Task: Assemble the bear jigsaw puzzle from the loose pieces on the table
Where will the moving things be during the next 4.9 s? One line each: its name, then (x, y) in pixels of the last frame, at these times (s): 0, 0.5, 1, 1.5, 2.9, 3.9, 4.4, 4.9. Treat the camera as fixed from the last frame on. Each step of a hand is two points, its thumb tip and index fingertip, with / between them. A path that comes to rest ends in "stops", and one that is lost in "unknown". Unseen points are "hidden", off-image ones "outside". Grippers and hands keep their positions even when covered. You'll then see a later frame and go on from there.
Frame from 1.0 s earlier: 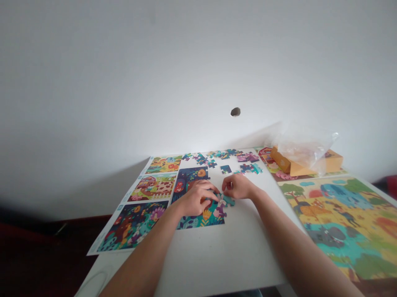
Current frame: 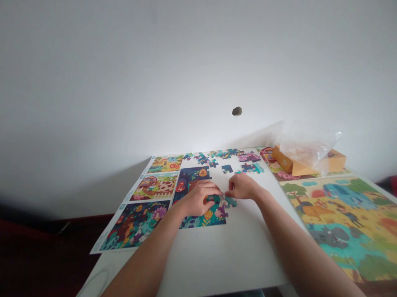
left hand: (214, 203)/(224, 198) (220, 202)/(222, 197) (220, 203)/(221, 203) (220, 203)/(221, 204) (206, 187)/(204, 175) (206, 187)/(203, 174) (211, 192)/(214, 183) (211, 192)/(214, 183)
right hand: (228, 194)/(231, 192) (229, 201)/(231, 191) (231, 193)/(232, 191) (229, 194)/(230, 191) (229, 183)/(226, 175) (233, 179)/(231, 173) (233, 178)/(232, 171) (241, 174)/(244, 169)

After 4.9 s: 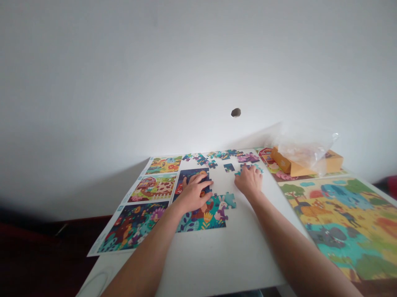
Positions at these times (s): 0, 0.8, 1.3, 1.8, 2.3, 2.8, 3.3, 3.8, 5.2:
teal jigsaw piece with pink markings: (239, 173) (237, 177) (236, 177) (236, 177) (218, 178) (219, 177) (219, 178) (215, 179) (215, 179)
turquoise patterned jigsaw piece: (259, 170) hidden hidden hidden (229, 180) (231, 181) hidden hidden hidden
left hand: (210, 193)/(213, 184) (211, 193)/(214, 184) (210, 193)/(213, 185) (210, 193)/(213, 184) (211, 193)/(214, 184) (212, 192)/(215, 183) (215, 193)/(214, 171) (210, 187)/(212, 174) (212, 187)/(211, 173)
right hand: (240, 175)/(243, 170) (244, 176)/(247, 170) (246, 175)/(251, 172) (245, 171)/(249, 164) (229, 182)/(234, 175) (228, 183)/(236, 176) (219, 176)/(223, 173) (225, 173)/(223, 176) (221, 176)/(218, 174)

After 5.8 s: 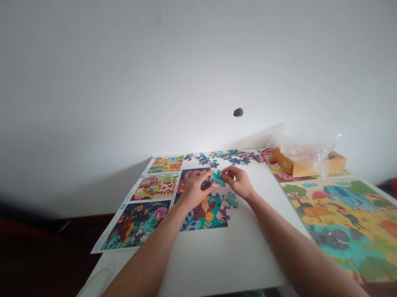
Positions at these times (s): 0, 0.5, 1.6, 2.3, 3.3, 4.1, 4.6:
teal jigsaw piece with pink markings: (218, 178) (218, 178) (223, 185) hidden (229, 179) hidden hidden
purple, white and teal jigsaw piece: hidden hidden hidden hidden (214, 158) (227, 172) (224, 171)
left hand: (214, 187)/(214, 172) (214, 187)/(214, 173) (217, 192)/(218, 178) (215, 193)/(216, 184) (215, 193)/(215, 183) (222, 180)/(223, 167) (220, 179)/(220, 165)
right hand: (223, 176)/(221, 175) (224, 177)/(221, 174) (225, 179)/(225, 180) (223, 170)/(225, 168) (211, 161)/(214, 157) (229, 173)/(230, 178) (232, 172)/(230, 176)

